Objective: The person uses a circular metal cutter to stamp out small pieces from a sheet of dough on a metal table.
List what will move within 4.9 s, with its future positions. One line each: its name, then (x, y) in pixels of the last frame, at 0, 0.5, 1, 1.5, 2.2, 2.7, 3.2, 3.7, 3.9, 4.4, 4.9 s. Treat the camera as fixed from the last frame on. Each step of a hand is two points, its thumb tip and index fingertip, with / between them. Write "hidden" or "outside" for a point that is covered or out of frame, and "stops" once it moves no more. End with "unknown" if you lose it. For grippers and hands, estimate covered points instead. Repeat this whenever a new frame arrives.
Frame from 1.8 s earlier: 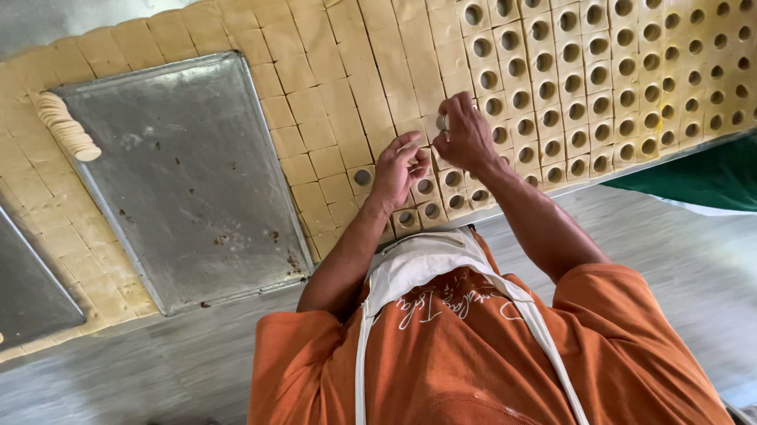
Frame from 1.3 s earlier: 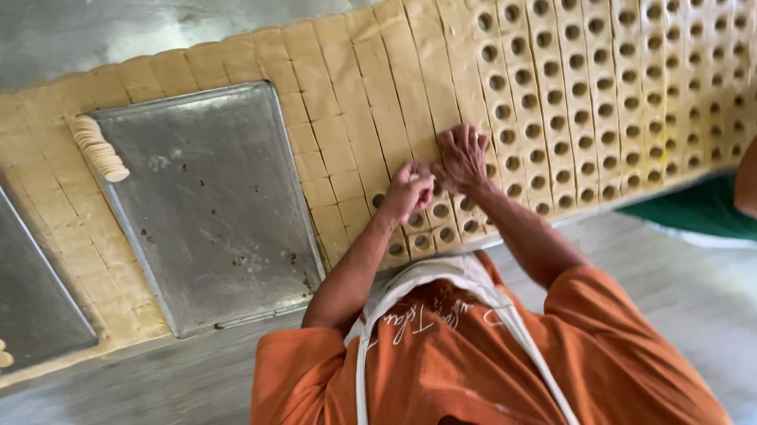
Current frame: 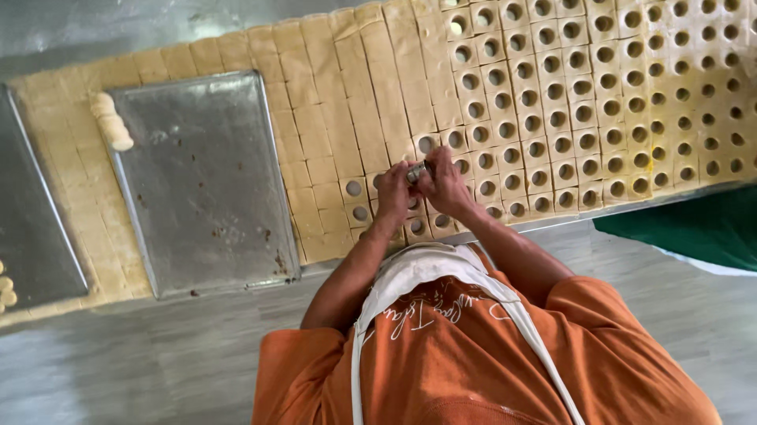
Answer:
circular metal cutter: (416, 172) (442, 143) (434, 150) (426, 158) (433, 163) (401, 176) (416, 153) (413, 152) (412, 151) (409, 163) (410, 167)
long stack of dough rounds: hidden (405, 180) (414, 181) (412, 178) (415, 175) (398, 181) (380, 187) (396, 194) (394, 190) (400, 184) (392, 174)
left hand: (403, 163)/(419, 166) (400, 167)/(408, 165) (420, 175)/(424, 163) (420, 168)/(428, 149) (418, 157)/(428, 160) (389, 175)/(401, 168) (375, 181)/(387, 173) (399, 195)/(404, 168) (398, 189)/(405, 158) (404, 180)/(406, 157) (397, 166)/(404, 159)
right hand: (423, 169)/(430, 159) (434, 152)/(442, 140) (427, 155)/(437, 134) (432, 171)/(427, 141) (444, 146)/(442, 165) (397, 182)/(409, 174) (417, 163)/(420, 143) (413, 168)/(416, 146) (413, 167)/(412, 143) (411, 160)/(418, 147) (417, 154)/(418, 157)

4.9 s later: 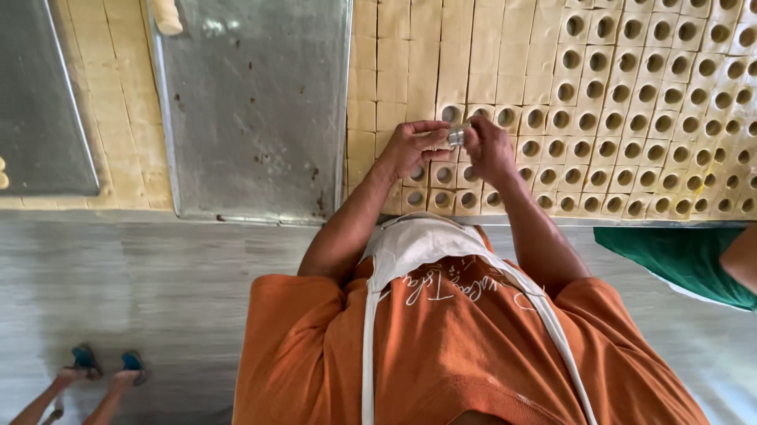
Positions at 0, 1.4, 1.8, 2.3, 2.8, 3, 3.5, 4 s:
circular metal cutter: (457, 137) hidden (464, 122) (468, 118) (454, 137) (437, 140) (421, 133) (447, 112)
long stack of dough rounds: (433, 141) (416, 169) (436, 159) (446, 151) (415, 150) (410, 154) (395, 143) (384, 146)
left hand: (442, 133)/(448, 128) (418, 150)/(434, 141) (444, 142)/(457, 125) (446, 137)/(460, 124) (411, 140)/(436, 134) (402, 142)/(424, 136) (370, 135)/(402, 122) (357, 137)/(389, 125)
right hand: (469, 125)/(467, 128) (449, 144)/(455, 121) (464, 137)/(462, 112) (463, 118)/(477, 122) (465, 128)/(460, 136) (442, 136)/(446, 128) (428, 130)/(430, 146) (448, 120)/(449, 114)

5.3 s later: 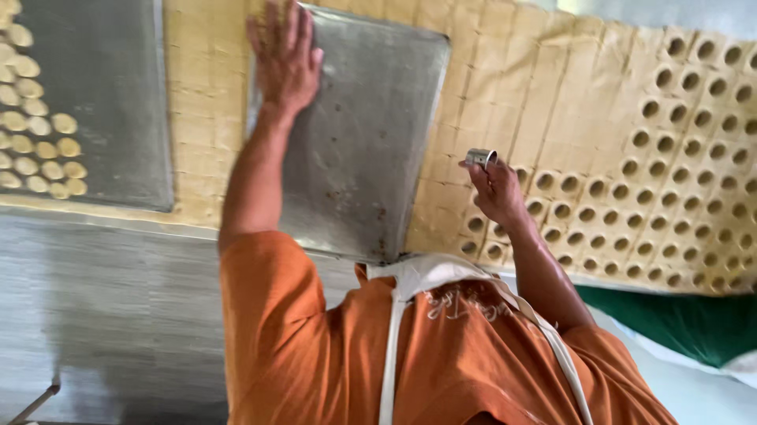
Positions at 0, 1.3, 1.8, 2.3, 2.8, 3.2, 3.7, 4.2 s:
circular metal cutter: (479, 157) (573, 129) (569, 123) (550, 174) (552, 166) (556, 151) (551, 137) (546, 123)
small stack of dough rounds: hidden hidden hidden (526, 175) (521, 165) (508, 161) (511, 169) (514, 161)
left hand: (322, 45)/(302, 2) (564, 147)/(570, 127) (558, 142)/(566, 137) (545, 140)/(539, 160) (518, 163)/(528, 155) (512, 157)/(521, 149) (527, 156)/(525, 155) (528, 153)/(540, 136)
right hand: (470, 165)/(465, 162) (560, 138)/(585, 113) (565, 130)/(573, 127) (565, 163)/(554, 162) (540, 162)/(556, 160) (542, 152)/(559, 153) (547, 154)/(567, 131) (540, 144)/(544, 119)

